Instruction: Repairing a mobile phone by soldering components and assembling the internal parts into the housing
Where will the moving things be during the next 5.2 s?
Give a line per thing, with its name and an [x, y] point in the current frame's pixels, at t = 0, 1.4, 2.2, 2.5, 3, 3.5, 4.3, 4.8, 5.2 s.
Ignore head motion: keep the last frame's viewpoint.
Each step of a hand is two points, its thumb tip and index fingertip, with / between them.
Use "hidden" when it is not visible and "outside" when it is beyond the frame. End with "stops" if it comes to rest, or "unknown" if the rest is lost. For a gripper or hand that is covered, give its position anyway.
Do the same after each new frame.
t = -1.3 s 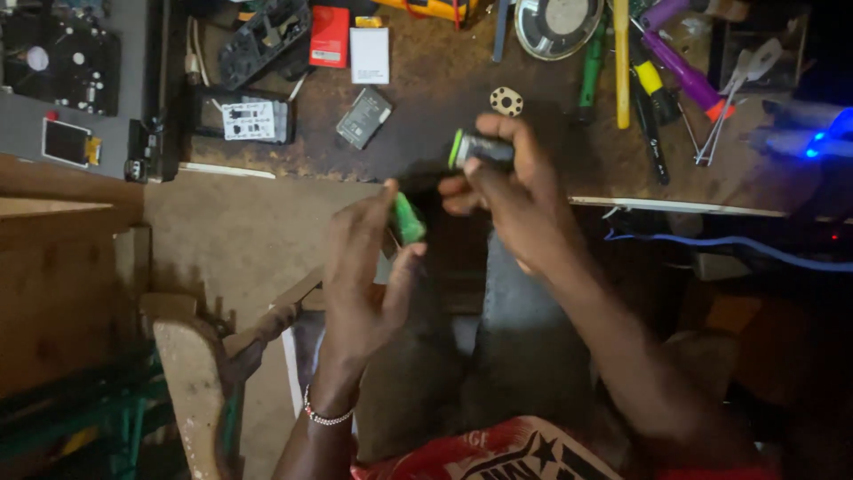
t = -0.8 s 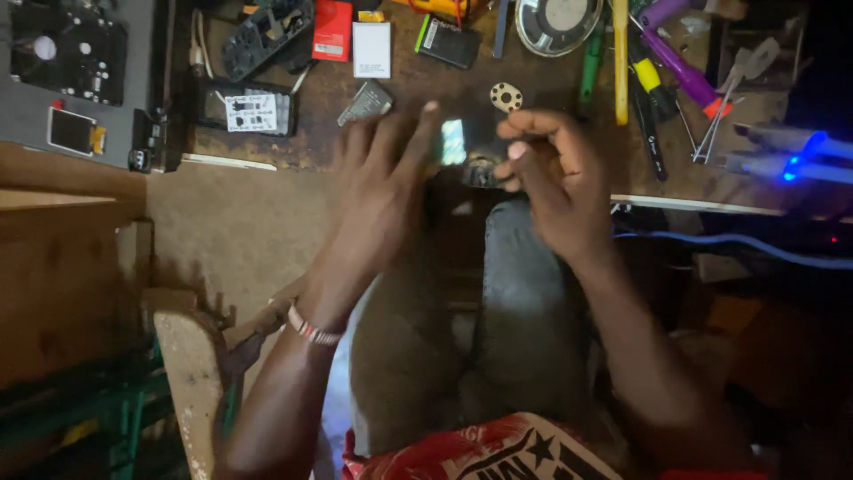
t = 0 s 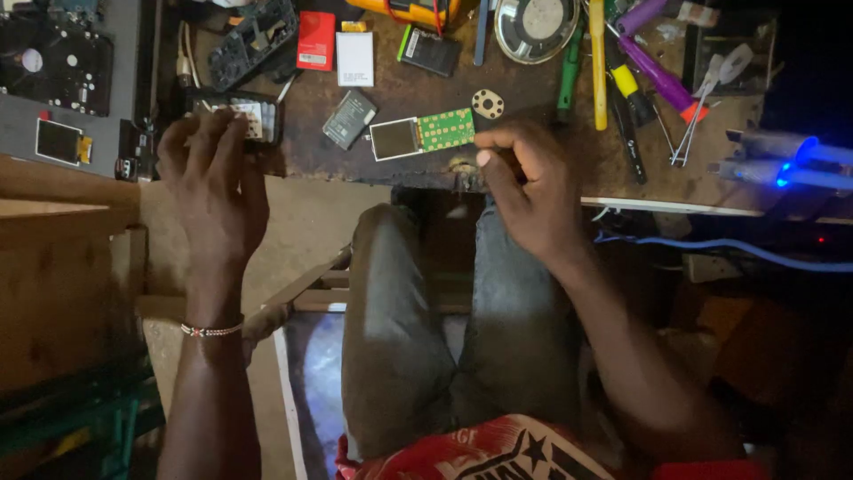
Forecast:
green phone circuit board with screen: [422, 135] [422, 135] [422, 135] [422, 135] [422, 135] [422, 135] [431, 161] stops
white keypad membrane sheet: [240, 117] [249, 105] [218, 103] [209, 112] [273, 127] [443, 156] [473, 137] [443, 142] [441, 140]
left hand: [242, 152]/[246, 120] [252, 118]/[238, 107] [205, 117]/[201, 121] [178, 123]/[179, 128] [236, 145]/[257, 149] [411, 158]/[418, 170] [427, 168]/[428, 128] [417, 165]/[411, 128] [418, 168]/[412, 131]
right hand: [486, 148]/[479, 134] [483, 154]/[477, 148] [483, 152]/[476, 145] [482, 152]/[477, 143] [486, 151]/[478, 143] [463, 182]/[461, 170] [501, 148]/[506, 135] [467, 148]/[472, 134] [471, 141]/[475, 134]

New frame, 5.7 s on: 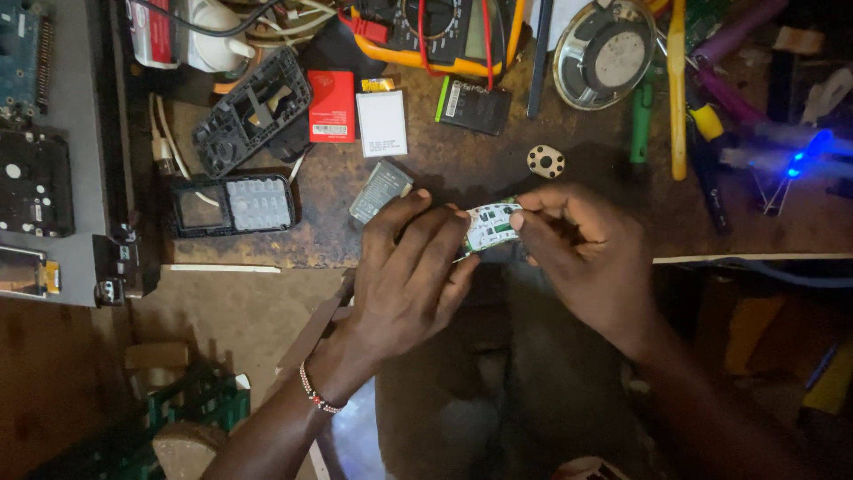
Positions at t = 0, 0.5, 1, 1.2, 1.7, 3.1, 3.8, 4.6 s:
left hand: [475, 256]/[465, 217] [475, 256]/[467, 220] [476, 257]/[467, 222] [475, 255]/[467, 220] [474, 256]/[467, 228] stops

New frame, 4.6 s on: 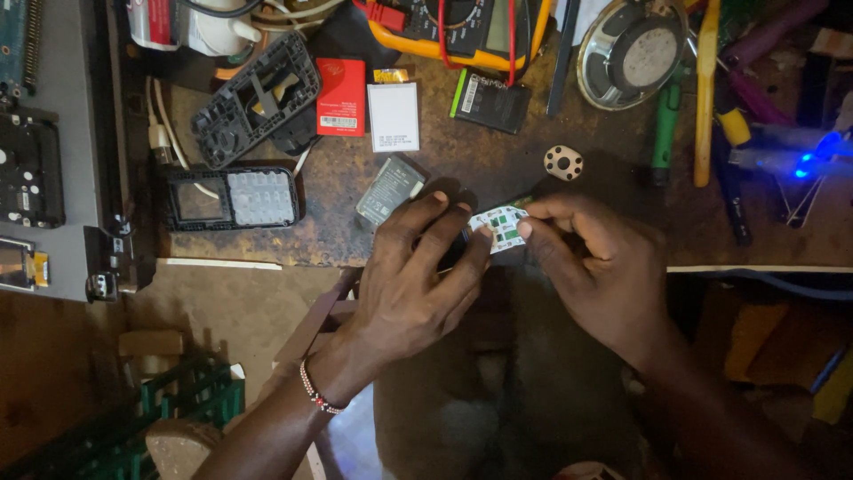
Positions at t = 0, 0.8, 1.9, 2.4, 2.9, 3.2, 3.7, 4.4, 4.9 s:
green phone circuit board with screen: [477, 236] [484, 233] [489, 225] [484, 230] [494, 231] [492, 234] [489, 237] stops
white keypad membrane sheet: [497, 228] [508, 224] [499, 233] [510, 226] [503, 240] [502, 244] [530, 241] [509, 240] [506, 237]
left hand: [482, 262]/[483, 236] [485, 261]/[486, 237] [483, 264]/[488, 238] [482, 261]/[485, 236] [481, 260]/[488, 243] [481, 258]/[485, 257] [483, 259]/[482, 258] [486, 266]/[478, 242] [483, 267]/[479, 238]
right hand: [530, 225]/[530, 214] [551, 219]/[546, 200] [554, 249]/[519, 246] [525, 248]/[539, 208] [530, 236]/[531, 232] [533, 248]/[534, 242] [560, 242]/[568, 226] [540, 234]/[537, 222] [542, 228]/[542, 218]

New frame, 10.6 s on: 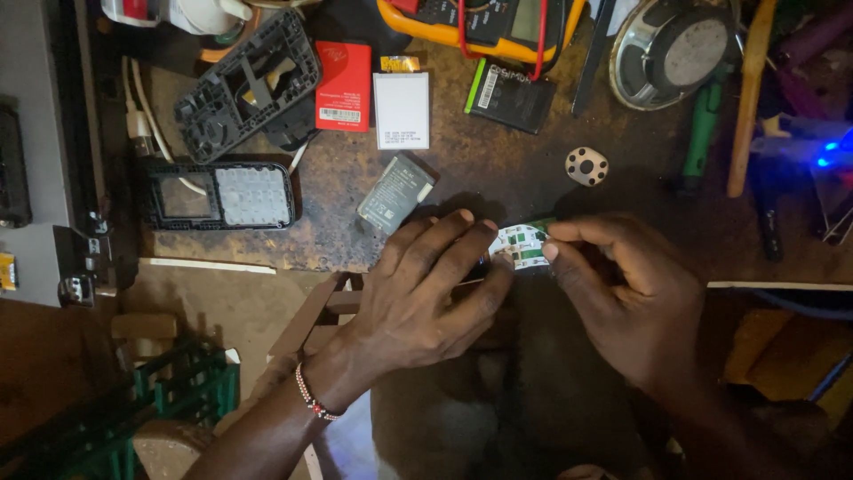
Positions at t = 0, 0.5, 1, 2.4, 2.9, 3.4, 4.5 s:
left hand: [498, 286]/[505, 266] [489, 275]/[505, 266] [495, 275]/[503, 271] [491, 278]/[498, 269] [488, 285]/[499, 268] [490, 281]/[500, 266] [490, 277]/[488, 257]
right hand: [554, 242]/[555, 235] [554, 264]/[544, 260] [555, 276]/[541, 267] [529, 241]/[536, 217] [523, 239]/[533, 216] [522, 238]/[536, 213] [534, 245]/[541, 232]

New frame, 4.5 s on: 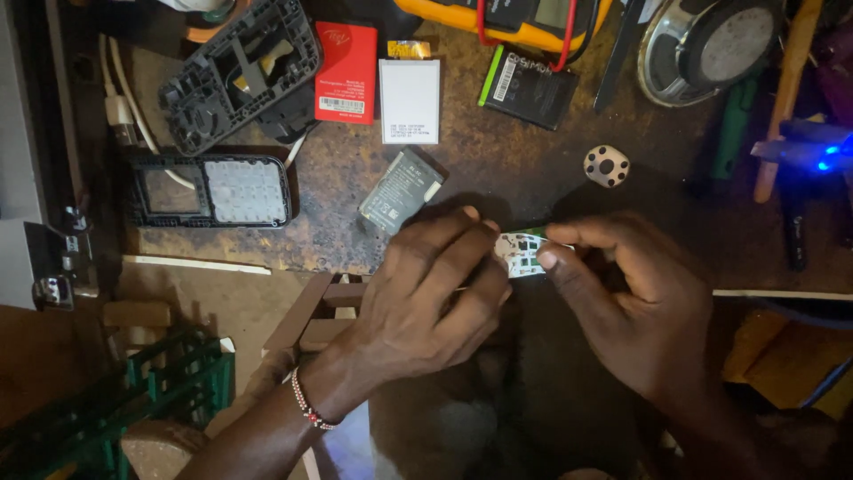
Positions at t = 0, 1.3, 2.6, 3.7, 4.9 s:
left hand: [502, 285]/[500, 263] [499, 279]/[502, 257] [503, 277]/[501, 257] [500, 289]/[511, 278] [498, 285]/[510, 275]

